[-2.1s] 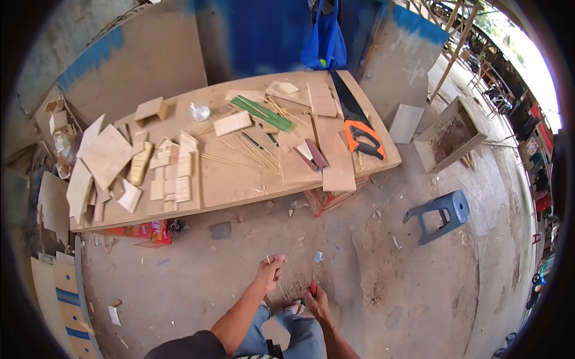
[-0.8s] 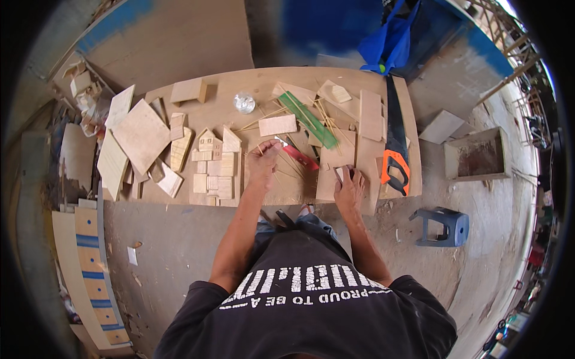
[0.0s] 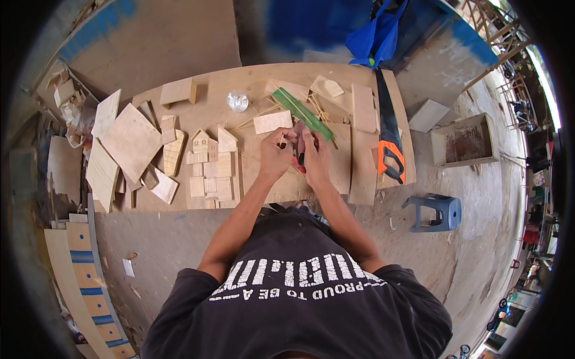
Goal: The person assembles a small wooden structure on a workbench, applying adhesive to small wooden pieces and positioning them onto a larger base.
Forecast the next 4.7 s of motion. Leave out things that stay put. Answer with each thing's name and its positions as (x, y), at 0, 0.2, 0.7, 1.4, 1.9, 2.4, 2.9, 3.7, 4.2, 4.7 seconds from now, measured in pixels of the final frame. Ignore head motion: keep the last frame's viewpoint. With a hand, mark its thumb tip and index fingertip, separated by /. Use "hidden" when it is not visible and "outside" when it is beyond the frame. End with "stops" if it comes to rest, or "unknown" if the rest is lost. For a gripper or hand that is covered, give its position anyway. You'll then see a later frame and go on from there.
folded maroon sandpaper: (300, 137) (300, 139) (302, 141) (346, 162) stops
short thin bamboo stick: (287, 141) (288, 142) (287, 147) (265, 176) (257, 173) (259, 169) hidden hidden hidden (246, 170)
long thin bamboo stick: hidden hidden hidden hidden (289, 174) (290, 174) (287, 171) (277, 174) (277, 175) hidden
left hand: (295, 140)/(295, 137) (294, 142)/(294, 141) (297, 149)/(298, 147) (261, 164)/(260, 165) (258, 173)/(258, 170) (261, 172)/(258, 165) (260, 170)/(261, 168) (258, 179)/(257, 175) (261, 176)/(259, 174) (251, 169)/(253, 168)
right hand: (307, 133)/(303, 135) (307, 132)/(303, 134) (309, 135)/(307, 138) (268, 189)/(267, 188) (306, 188)/(304, 188) (304, 185)/(304, 183) (300, 183)/(298, 178) (292, 180)/(290, 177) (289, 180)/(285, 176) (278, 179)/(276, 174)

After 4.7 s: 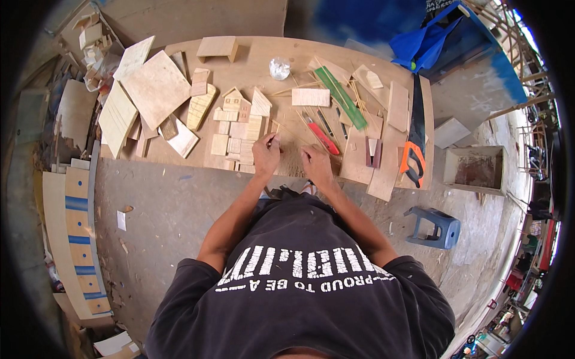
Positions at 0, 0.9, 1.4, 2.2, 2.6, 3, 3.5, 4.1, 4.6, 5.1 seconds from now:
short thin bamboo stick: (273, 137) (294, 154) (294, 151) (293, 152) (296, 149) (295, 146) hidden hidden hidden hidden
long thin bamboo stick: hidden hidden hidden hidden (325, 139) (320, 147) (327, 168) (370, 155) (356, 138) (362, 153)
left hand: (278, 137)/(280, 137) (289, 159)/(290, 155) (290, 155)/(290, 153) (291, 157)/(292, 153) (292, 155)/(291, 153) (289, 149)/(294, 143) (290, 146)/(296, 146) (288, 151)/(290, 150) (289, 122)/(288, 121) (305, 104)/(305, 93)
right hand: (303, 154)/(302, 149) (303, 144)/(298, 141) (316, 148)/(313, 144) (303, 146)/(297, 145) (325, 142)/(322, 139) (325, 156)/(322, 150) (333, 179)/(332, 174) (370, 159)/(371, 158) (355, 141)/(357, 138) (362, 163)/(364, 161)

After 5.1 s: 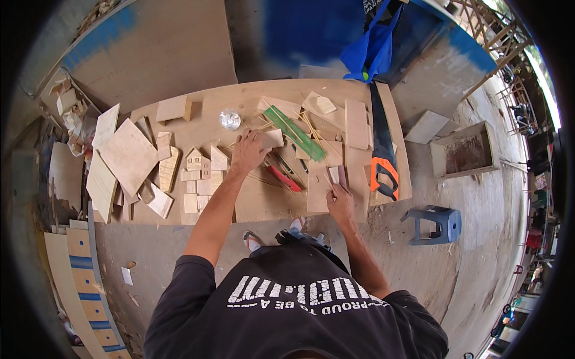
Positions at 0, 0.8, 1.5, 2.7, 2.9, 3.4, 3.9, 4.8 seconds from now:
small brown plywood piece: hidden (246, 122) (247, 174) stops
long thin bamboo stick: (330, 182) (333, 181) (259, 186) (275, 193) (273, 199) (272, 199) (256, 187) (255, 188)
left hand: (264, 147)/(262, 137) (236, 125)/(238, 118) (244, 196)/(247, 190) (259, 206)/(254, 187) (258, 207)/(251, 188) (254, 209)/(246, 189) stops
right hand: (331, 192)/(333, 190) (332, 189)/(332, 185) (269, 193)/(266, 188) (284, 199)/(281, 195) (275, 201)/(272, 198) (273, 202)/(270, 198) (264, 193)/(263, 190) (265, 192)/(262, 190)

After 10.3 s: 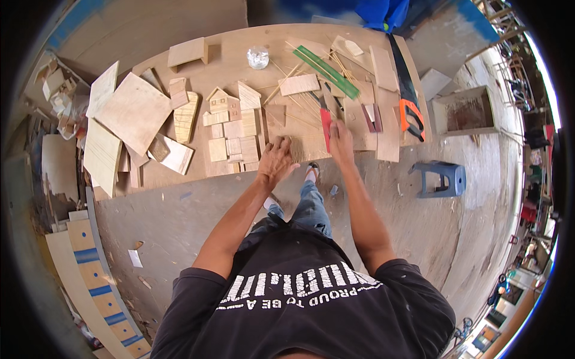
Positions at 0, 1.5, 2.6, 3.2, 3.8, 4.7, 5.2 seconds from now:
red utility knife: (326, 122) (297, 153) (299, 156) (299, 159) (300, 156) (313, 156) (313, 140)
left hand: (298, 169)/(285, 146) (289, 156)/(286, 145) (287, 160)/(286, 143) (287, 162)/(289, 147) (289, 163)/(289, 145) (287, 148)/(286, 145) (287, 140)/(287, 138)
right hand: (331, 124)/(330, 126) (293, 163)/(300, 162) (294, 164)/(302, 165) (296, 168)/(302, 169) (296, 162)/(302, 160) (309, 163)/(314, 166) (311, 144)/(316, 142)

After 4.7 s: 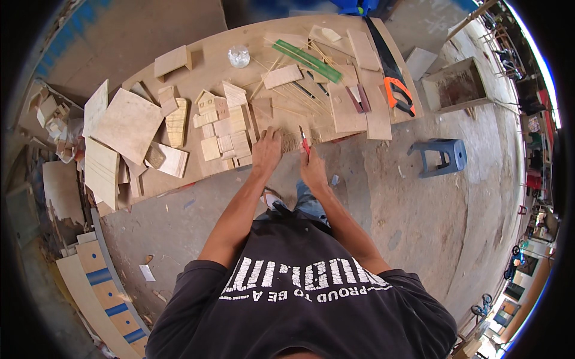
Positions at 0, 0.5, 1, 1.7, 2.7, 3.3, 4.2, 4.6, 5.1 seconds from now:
red utility knife: (305, 144) (303, 128) (296, 125) (285, 128) (281, 128) (278, 131) (287, 127) stops
left hand: (279, 140)/(277, 137) (277, 132)/(277, 130) (281, 136)/(281, 134) (280, 136)/(282, 133) (264, 119)/(264, 117) (336, 106)/(331, 103) (278, 137)/(277, 135) (278, 137)/(280, 132) (274, 136)/(273, 134)
right hand: (302, 152)/(307, 154) (302, 133)/(306, 131) (297, 130)/(302, 129) (289, 135)/(290, 130) (284, 136)/(287, 130) (283, 138)/(287, 138) (290, 133)/(291, 130) stops

